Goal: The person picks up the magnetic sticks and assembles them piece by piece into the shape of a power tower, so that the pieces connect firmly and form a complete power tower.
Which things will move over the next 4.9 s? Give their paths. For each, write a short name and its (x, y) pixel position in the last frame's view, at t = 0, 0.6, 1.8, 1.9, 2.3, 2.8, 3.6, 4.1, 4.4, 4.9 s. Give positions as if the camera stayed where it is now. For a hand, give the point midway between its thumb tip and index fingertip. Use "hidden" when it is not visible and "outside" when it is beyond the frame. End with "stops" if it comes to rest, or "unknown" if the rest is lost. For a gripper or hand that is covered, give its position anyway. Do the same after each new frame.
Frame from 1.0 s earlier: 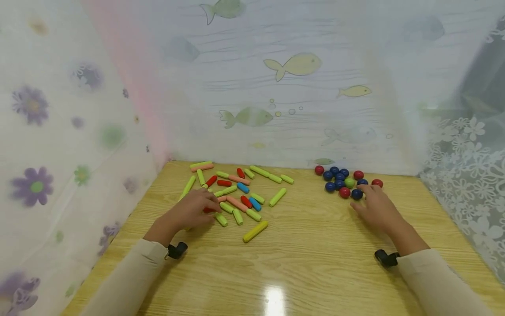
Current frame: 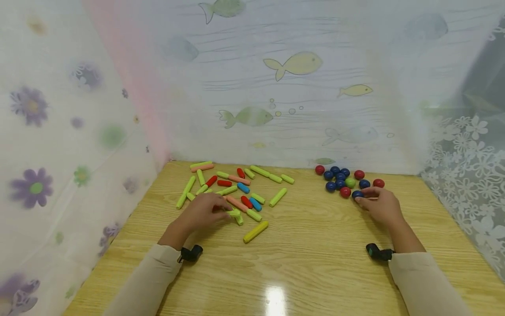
short lime-green magnetic stick: (234, 213) (262, 218) (275, 231) (275, 231) (275, 234) (275, 237) (267, 245) stops
dark blue magnetic ball: (357, 196) (332, 205) (287, 228) (287, 228) (286, 228) (284, 230) (270, 227) (266, 226) stops
left hand: (230, 215) (257, 220) (270, 234) (270, 234) (270, 238) (270, 239) (269, 231) (266, 229) stops
right hand: (356, 194) (331, 205) (287, 226) (287, 226) (286, 226) (284, 227) (272, 213) (262, 199) (261, 201) (267, 199)

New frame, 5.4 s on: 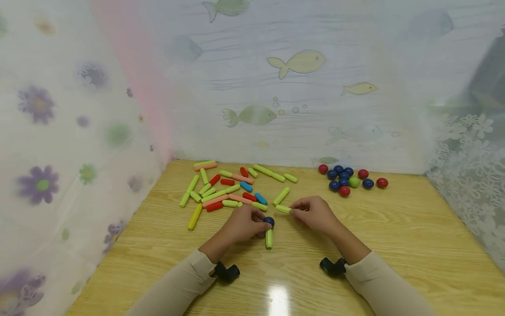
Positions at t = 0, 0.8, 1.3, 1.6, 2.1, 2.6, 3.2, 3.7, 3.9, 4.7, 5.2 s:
short lime-green magnetic stick: (283, 209) (287, 222) (287, 222) (286, 222) (287, 222) (287, 222) (287, 222) (287, 222) (286, 222) (271, 219) (270, 218)
red magnetic ball: (344, 190) (344, 190) (344, 190) (344, 191) (345, 193) (330, 205) (304, 219) (302, 220) (301, 220) (281, 211) hidden
right hand: (287, 210) (292, 220) (304, 208) (330, 192) (340, 192) (327, 204) (301, 219) (298, 221) (298, 220) (270, 199) (264, 201)

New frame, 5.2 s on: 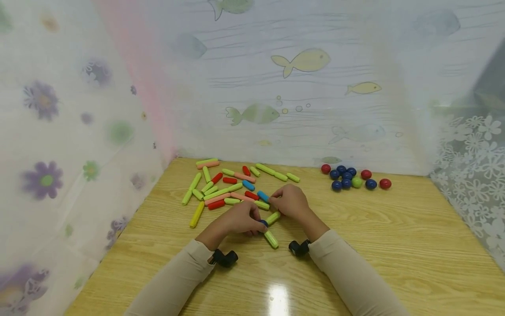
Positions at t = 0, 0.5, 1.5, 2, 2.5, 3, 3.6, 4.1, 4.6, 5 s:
short lime-green magnetic stick: (271, 239) (271, 240) (273, 239) (275, 240) (278, 236) (278, 235) (282, 239) (283, 239) (284, 239) (288, 237)
dark blue magnetic ball: (263, 225) (263, 225) (266, 225) (267, 225) (268, 224) (268, 224) (269, 230) (268, 231) (271, 231) (273, 232)
short light-blue magnetic stick: (264, 197) (266, 197) (299, 219) (299, 219) (297, 223) stops
green magnetic ball: (357, 182) (357, 182) (357, 182) (357, 182) (357, 182) (357, 182) (358, 182) (356, 188) (322, 228) (310, 233)
left hand: (260, 227) (261, 226) (265, 227) (268, 226) (268, 225) (268, 225) (269, 231) (272, 227) (280, 225) (281, 228)
right hand: (266, 200) (269, 199) (303, 224) (302, 225) (300, 231) (301, 228) (348, 181) (348, 189) (318, 226) (306, 233)

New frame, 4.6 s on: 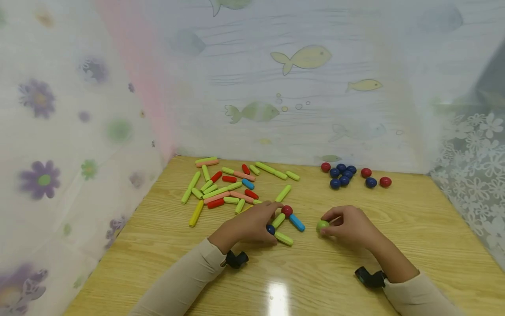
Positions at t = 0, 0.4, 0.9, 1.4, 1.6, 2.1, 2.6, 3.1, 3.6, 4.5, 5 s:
short lime-green magnetic stick: (284, 238) (287, 236) (288, 235) (288, 233) (288, 234) (292, 232) stops
green magnetic ball: (322, 227) (310, 232) stops
short lime-green magnetic stick: (240, 206) (240, 206) (240, 206) (240, 206) (240, 206) (239, 207) (239, 207) (242, 202) (274, 209) (277, 219) (277, 218)
left hand: (280, 224) (281, 226) (281, 227) (281, 226) (281, 226) (272, 217) (240, 204) (242, 206) (273, 211) (277, 224) (278, 226)
right hand: (318, 225) (306, 232) (303, 231) (301, 234) (301, 235) (305, 234) (306, 233) (306, 234) (306, 234) (305, 233) (319, 198)

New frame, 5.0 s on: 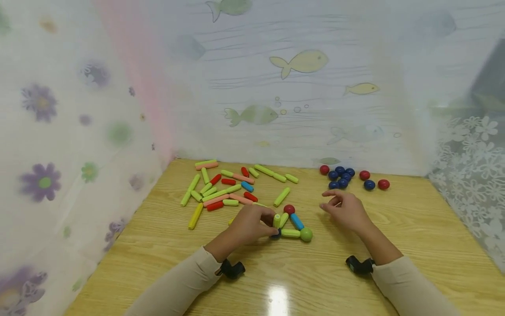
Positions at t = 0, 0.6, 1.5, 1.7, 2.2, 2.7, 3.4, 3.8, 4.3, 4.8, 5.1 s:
short lime-green magnetic stick: (290, 233) (290, 233) (290, 233) (290, 233) (290, 233) (288, 228) (282, 216) (281, 215) hidden hidden hidden
dark blue magnetic ball: (275, 234) (275, 234) (275, 234) (275, 234) (275, 234) (275, 221) (278, 204) stops
short lime-green magnetic stick: (284, 220) (284, 220) (284, 220) (284, 220) (284, 220) (286, 215) (291, 209) stops
red magnetic ball: (289, 210) (289, 210) hidden hidden (289, 209) (297, 212) (306, 215) (305, 215) stops
green magnetic ball: (306, 235) (306, 235) (306, 235) (306, 235) (304, 236) (302, 237) (284, 229) (281, 229) stops
short lime-green magnetic stick: (276, 220) (276, 220) (276, 221) (276, 221) (277, 222) (276, 212) (281, 196) stops
dark blue magnetic ball: (334, 185) (334, 186) (286, 206) (281, 210) (277, 212) (279, 201) (284, 186) stops
short lime-green magnetic stick: (230, 202) (230, 202) (230, 202) (230, 202) (230, 202) (230, 202) (233, 202) (244, 195) (279, 215) (280, 219) (280, 220)
left hand: (277, 228) (277, 227) (276, 227) (276, 228) (276, 228) (264, 208) (233, 201) (245, 196) (277, 213) (280, 220) (280, 225)
right hand: (318, 200) (328, 184) (286, 203) (281, 209) (283, 213) (292, 220) (296, 216) (299, 215) (298, 218) (298, 218) (305, 210)

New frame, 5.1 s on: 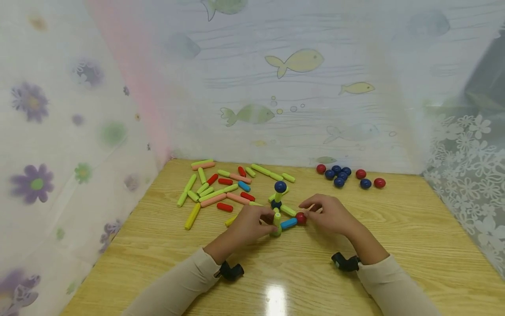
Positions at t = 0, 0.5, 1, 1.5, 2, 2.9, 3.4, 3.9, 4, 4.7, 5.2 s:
dark blue magnetic ball: (276, 205) (276, 205) (276, 205) (276, 205) (276, 205) (293, 206) (297, 209) (299, 211) stops
short lime-green magnetic stick: (289, 211) (289, 211) (289, 211) (289, 211) (291, 213) (296, 218) (296, 221) stops
red magnetic ball: (301, 218) (301, 218) (301, 218) (301, 218) (300, 223) (299, 232) (295, 236) (289, 236) stops
green magnetic ball: (275, 231) (275, 231) (275, 231) (275, 231) (275, 231) (272, 221) (271, 217) (270, 212) (270, 211) hidden hidden
short lime-green magnetic stick: (278, 197) (278, 197) (278, 197) (278, 197) (278, 197) (294, 200) (299, 202) (301, 205) stops
dark blue magnetic ball: (280, 187) (280, 187) (280, 187) (280, 187) (280, 187) (297, 190) (301, 193) (303, 195) stops
short lime-green magnetic stick: (277, 219) (276, 219) (276, 218) (276, 219) (277, 220) (273, 213) (273, 210) (273, 205) stops
dark blue magnetic ball: (339, 183) (339, 182) (338, 184) (313, 186) (280, 208) (275, 202) (275, 200) (275, 195) stops
short red magnetic stick: (225, 207) (225, 207) (225, 207) (225, 207) (225, 207) (225, 207) (228, 208) (234, 204) (244, 203) (288, 223) (289, 227)
left hand: (277, 225) (277, 226) (277, 226) (277, 227) (276, 226) (268, 217) (231, 200) (236, 208) (246, 206) (288, 225) (289, 232)
right hand: (301, 209) (333, 180) (335, 182) (310, 184) (280, 207) (298, 217) (296, 211) (295, 212) (296, 211) (296, 212) (309, 202)

